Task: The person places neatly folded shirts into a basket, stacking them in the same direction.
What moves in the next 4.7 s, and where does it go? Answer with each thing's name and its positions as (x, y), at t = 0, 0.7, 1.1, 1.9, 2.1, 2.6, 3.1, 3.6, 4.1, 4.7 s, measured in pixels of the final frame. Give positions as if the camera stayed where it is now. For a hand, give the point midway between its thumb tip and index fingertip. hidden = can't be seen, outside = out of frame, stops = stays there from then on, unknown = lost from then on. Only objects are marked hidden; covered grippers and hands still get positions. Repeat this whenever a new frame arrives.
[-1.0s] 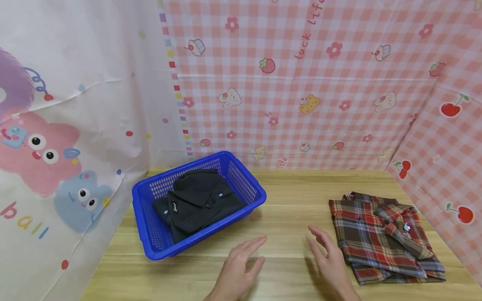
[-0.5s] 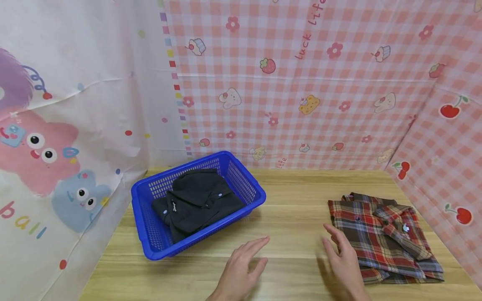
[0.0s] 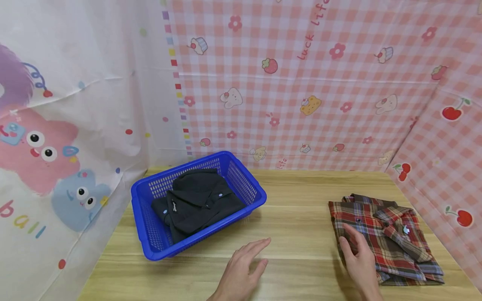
folded red and brown plaid shirt: (382, 239) (382, 239) (382, 239) (379, 238) (377, 238) (366, 240) (361, 240) (355, 242) (348, 244) (348, 245)
left hand: (267, 245) (267, 245) (268, 246) (273, 248) (274, 249) (279, 251) (281, 253) (282, 252) (284, 252) (285, 249)
right hand: (336, 225) (350, 226) (358, 234) (354, 237) (351, 237) (339, 239) (335, 240) (329, 242) (323, 245) (339, 238)

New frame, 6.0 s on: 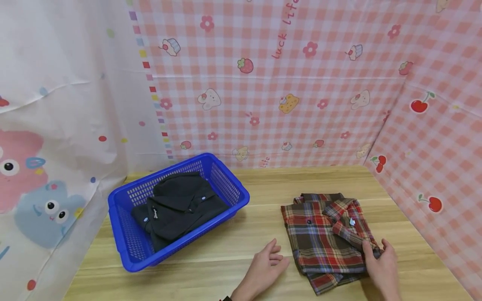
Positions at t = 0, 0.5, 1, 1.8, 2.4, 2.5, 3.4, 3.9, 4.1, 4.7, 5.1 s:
folded red and brown plaid shirt: (330, 238) (328, 238) (327, 237) (324, 237) (322, 237) (322, 238) (318, 237) (316, 233) (315, 230) (313, 225) (310, 222)
left hand: (280, 244) (286, 242) (291, 237) (299, 235) (298, 235) (297, 235) (292, 237) (290, 231) (289, 230) (285, 226) (281, 222)
right hand: (368, 236) (365, 239) (359, 240) (354, 241) (351, 241) (352, 240) (349, 234) (349, 231) (349, 229) (346, 225) (344, 222)

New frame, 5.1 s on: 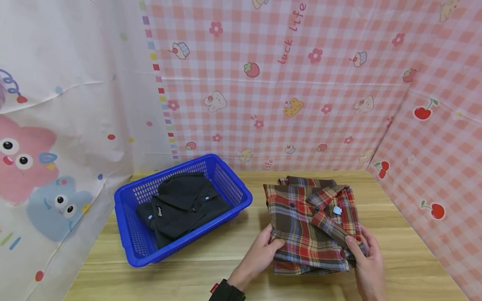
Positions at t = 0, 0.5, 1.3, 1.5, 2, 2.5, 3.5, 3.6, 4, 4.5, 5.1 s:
folded red and brown plaid shirt: (312, 224) (304, 222) (291, 218) (287, 217) (281, 216) (274, 216) (260, 215) (258, 215) (253, 215) (246, 216) (234, 215)
left hand: (283, 224) (275, 222) (262, 219) (259, 218) (252, 217) (245, 218) (232, 219) (231, 219) (227, 222) (221, 223) (210, 224)
right hand: (345, 225) (337, 222) (324, 218) (321, 217) (315, 214) (307, 212) (295, 209) (293, 209) (288, 208) (282, 208) (270, 205)

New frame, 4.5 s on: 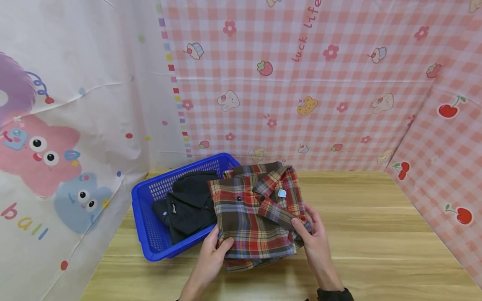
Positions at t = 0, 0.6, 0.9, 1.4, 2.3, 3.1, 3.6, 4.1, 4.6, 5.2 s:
folded red and brown plaid shirt: (258, 215) (247, 214) (240, 213) (232, 210) (214, 201) (206, 197) (201, 196) (199, 193) (197, 191) (196, 191)
left hand: (233, 222) (222, 222) (216, 222) (208, 217) (192, 210) (184, 206) (179, 205) (179, 203) stops
right hand: (294, 208) (282, 205) (276, 203) (269, 200) (251, 190) (243, 186) (238, 185) (236, 183) (233, 184) (230, 184)

